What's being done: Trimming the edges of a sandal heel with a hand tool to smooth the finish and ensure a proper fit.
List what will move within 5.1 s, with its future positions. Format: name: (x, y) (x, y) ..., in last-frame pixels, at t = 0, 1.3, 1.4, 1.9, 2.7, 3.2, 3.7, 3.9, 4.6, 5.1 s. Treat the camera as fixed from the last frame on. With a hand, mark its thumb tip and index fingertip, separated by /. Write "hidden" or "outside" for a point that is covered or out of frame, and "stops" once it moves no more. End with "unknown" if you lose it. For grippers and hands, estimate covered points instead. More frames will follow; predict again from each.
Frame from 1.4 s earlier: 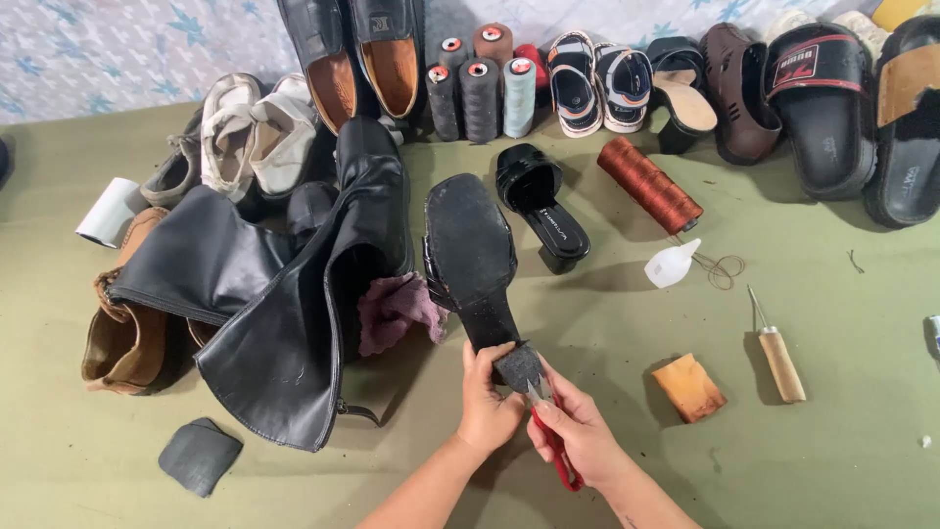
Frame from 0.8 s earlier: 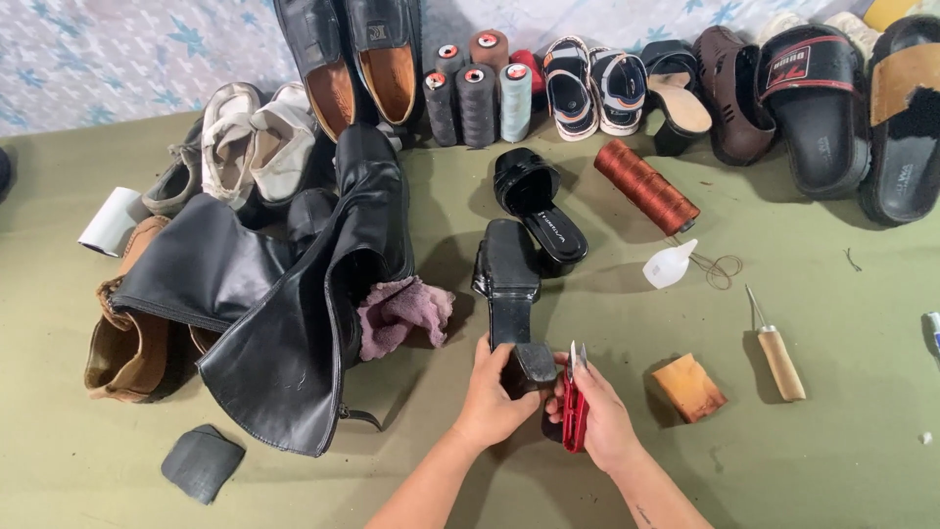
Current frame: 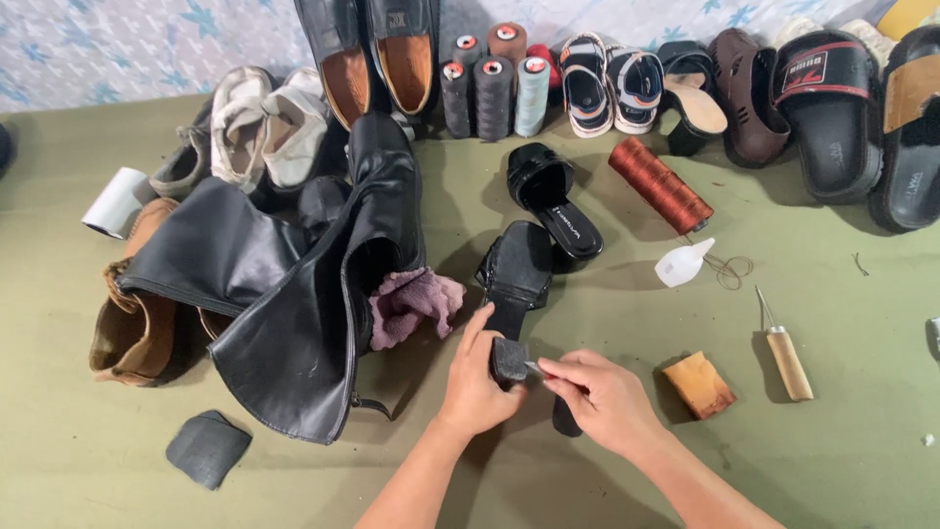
red thread snips: (549, 375) (545, 380) (549, 367) (543, 368) (546, 377) (553, 353) (552, 382) (556, 363) (554, 349) (555, 377)
right hand: (554, 381)/(540, 367) (553, 390)/(536, 375) (553, 375)/(538, 359) (551, 377)/(531, 362) (555, 384)/(539, 370) (559, 360)/(542, 346) (560, 389)/(541, 376) (558, 372)/(546, 355) (553, 353)/(543, 338) (557, 383)/(543, 366)

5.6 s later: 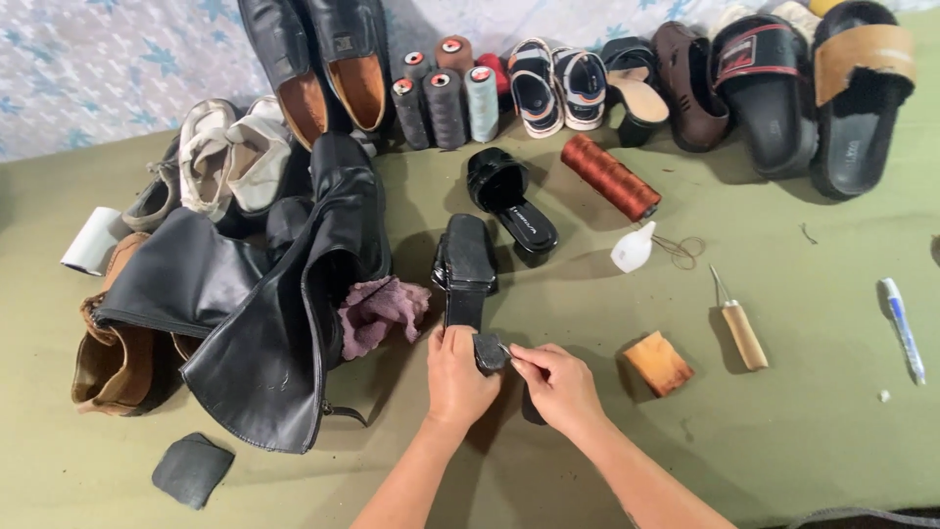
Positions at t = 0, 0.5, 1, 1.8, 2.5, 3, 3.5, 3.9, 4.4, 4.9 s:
black block-heel sandal: (468, 288) (462, 291) (466, 291) (475, 294) (472, 295) (472, 295) (473, 295) (470, 295) (478, 299) (479, 305)
red thread snips: (521, 359) (544, 335) (541, 360) (522, 370) (515, 354) (516, 367) (516, 348) (527, 346) (542, 347) (554, 354)
left hand: (495, 355)/(476, 345) (486, 366)/(468, 348) (497, 365)/(476, 344) (496, 371)/(477, 357) (491, 378)/(475, 358) (483, 372)/(476, 360) (498, 371)/(476, 353) (507, 366)/(478, 347) (480, 341)/(474, 361) (484, 358)/(482, 367)
right hand: (521, 363)/(508, 352) (544, 332)/(532, 323) (536, 346)/(522, 352) (526, 376)/(541, 384) (492, 386)/(533, 361) (481, 391)/(524, 366) (519, 349)/(521, 351) (522, 348)/(521, 340) (528, 354)/(529, 344) (545, 335)/(540, 341)

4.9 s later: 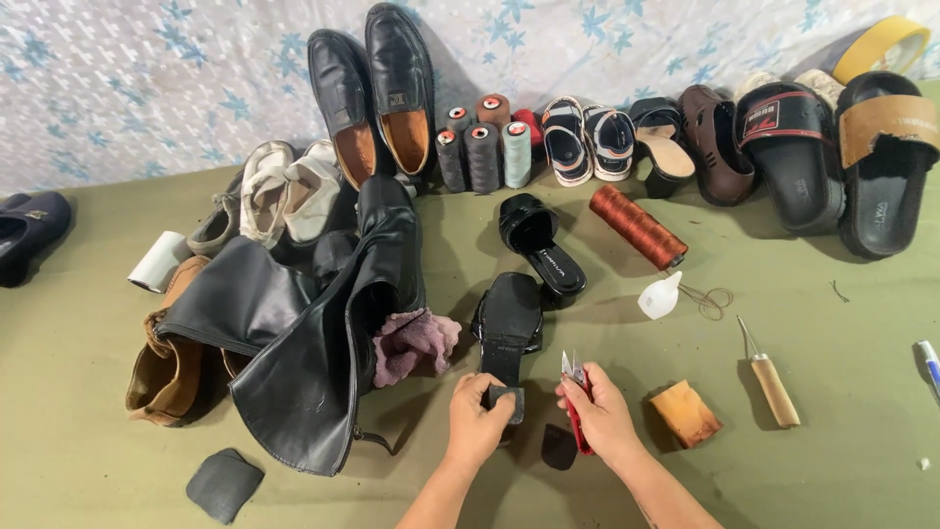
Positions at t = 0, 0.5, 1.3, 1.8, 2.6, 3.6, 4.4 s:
black block-heel sandal: (505, 345) (511, 349) (514, 334) (515, 337) (480, 346) stops
red thread snips: (577, 400) (572, 390) (571, 474) (562, 468) (539, 402) (528, 393) (529, 394)
left hand: (508, 398)/(505, 406) (529, 430)/(518, 403) (514, 440)/(517, 405) (514, 439)/(512, 405) (536, 429)/(511, 402) (528, 433)/(504, 395) (525, 433)/(503, 392)
right hand: (569, 380)/(563, 385) (552, 399)/(572, 356) (546, 452)/(533, 398) (536, 441)/(520, 403) (541, 406)/(549, 413) (511, 435)/(549, 399) (514, 436)/(553, 400)

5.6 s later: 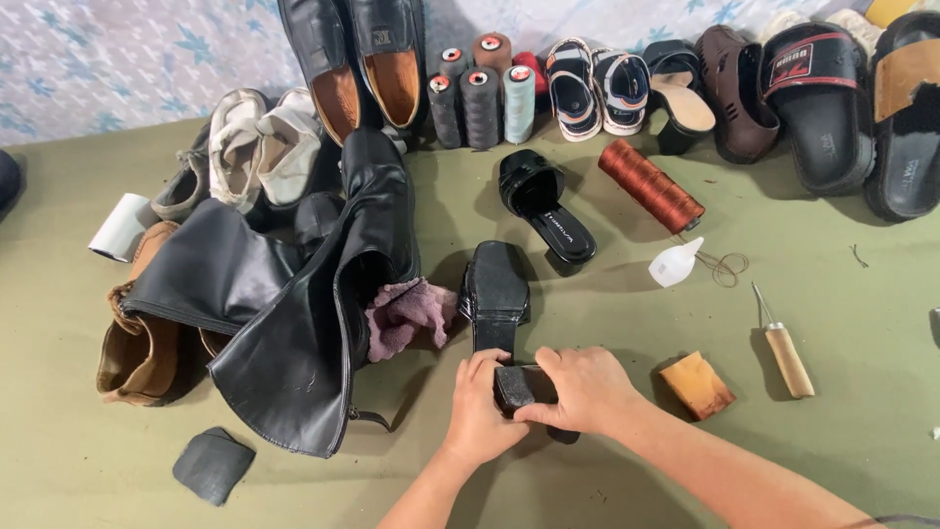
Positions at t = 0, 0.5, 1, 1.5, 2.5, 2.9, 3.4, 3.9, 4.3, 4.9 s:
red thread snips: (535, 367) (534, 381) (531, 369) (536, 399) (534, 366) (534, 395) (530, 367) (531, 384) (536, 369) (530, 393)
right hand: (516, 416)/(558, 375) (521, 412)/(557, 384) (515, 413)/(557, 380) (520, 411)/(560, 404) (519, 405)/(558, 375) (521, 406)/(557, 395) (518, 408)/(553, 375) (521, 403)/(554, 386) (521, 406)/(560, 376) (521, 401)/(556, 398)

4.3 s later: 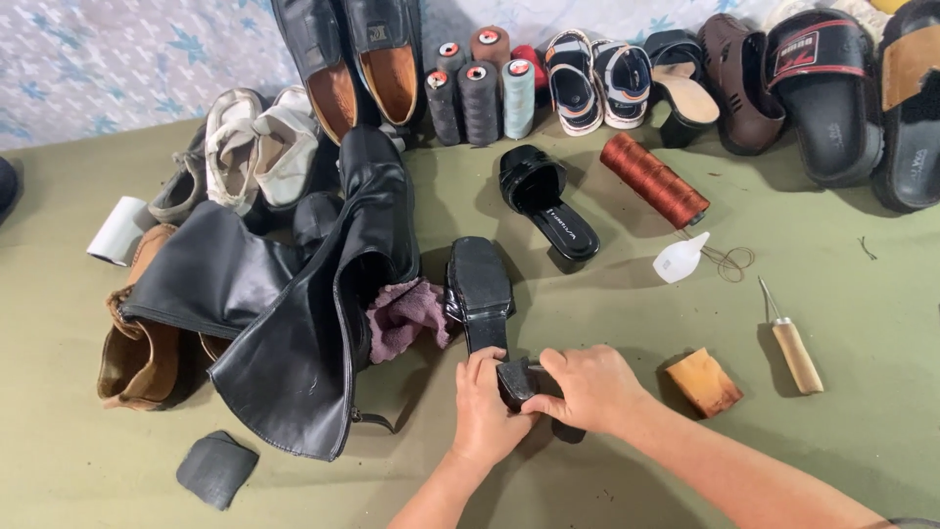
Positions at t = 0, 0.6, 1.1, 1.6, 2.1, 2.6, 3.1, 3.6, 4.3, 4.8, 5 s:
black block-heel sandal: (483, 314) (482, 313) (489, 315) (492, 316) (493, 316) (493, 316) (495, 317) (497, 317) (505, 325) stops
red thread snips: (539, 367) (533, 391) (534, 367) (536, 372) (531, 370) (536, 390) (541, 395) (586, 349) (561, 374) (542, 368) (541, 378)
left hand: (531, 403)/(505, 371) (529, 402)/(503, 371) (528, 407)/(507, 374) (530, 406)/(507, 373) (526, 411)/(507, 368) (525, 408)/(506, 370) (536, 412)/(509, 382) (519, 380)/(510, 378) (543, 427)/(530, 374) (536, 405)/(508, 373) (537, 403)/(507, 371)
right hand: (524, 404)/(564, 374) (525, 400)/(560, 396) (527, 409)/(558, 373) (525, 409)/(558, 377) (524, 409)/(554, 373) (523, 407)/(557, 390) (531, 407)/(557, 398) (584, 360)/(587, 358) (537, 412)/(581, 385) (531, 412)/(570, 374) (531, 411)/(568, 379)

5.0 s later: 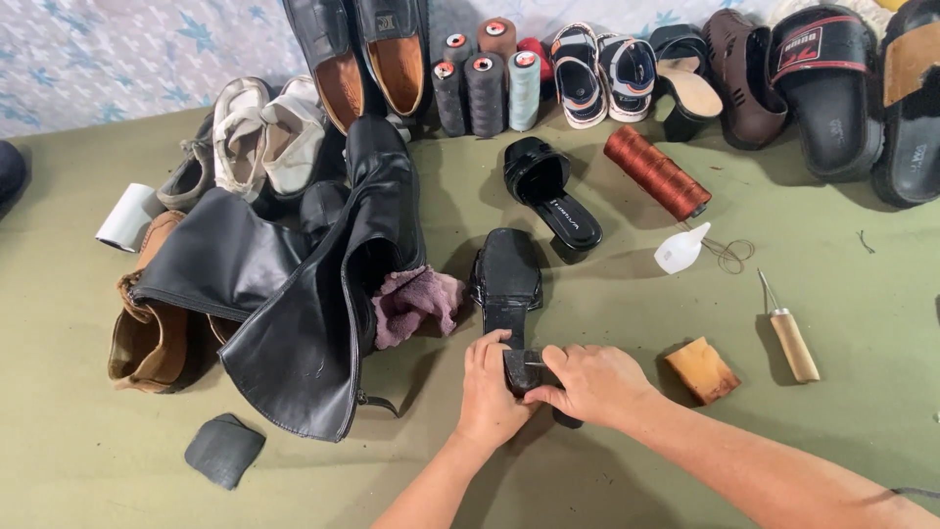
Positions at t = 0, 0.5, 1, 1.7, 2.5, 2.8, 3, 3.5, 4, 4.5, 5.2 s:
red thread snips: (540, 364) (544, 357) (534, 386) (549, 357) (544, 375) (537, 355) (536, 366) (542, 386) (546, 367) stops
right hand: (531, 396)/(567, 366) (528, 394)/(572, 365) (526, 394)/(559, 388) (522, 396)/(567, 358) (520, 399)/(562, 372) (516, 401)/(557, 357) (519, 398)/(557, 366) (514, 402)/(557, 379) (518, 401)/(564, 369) stops

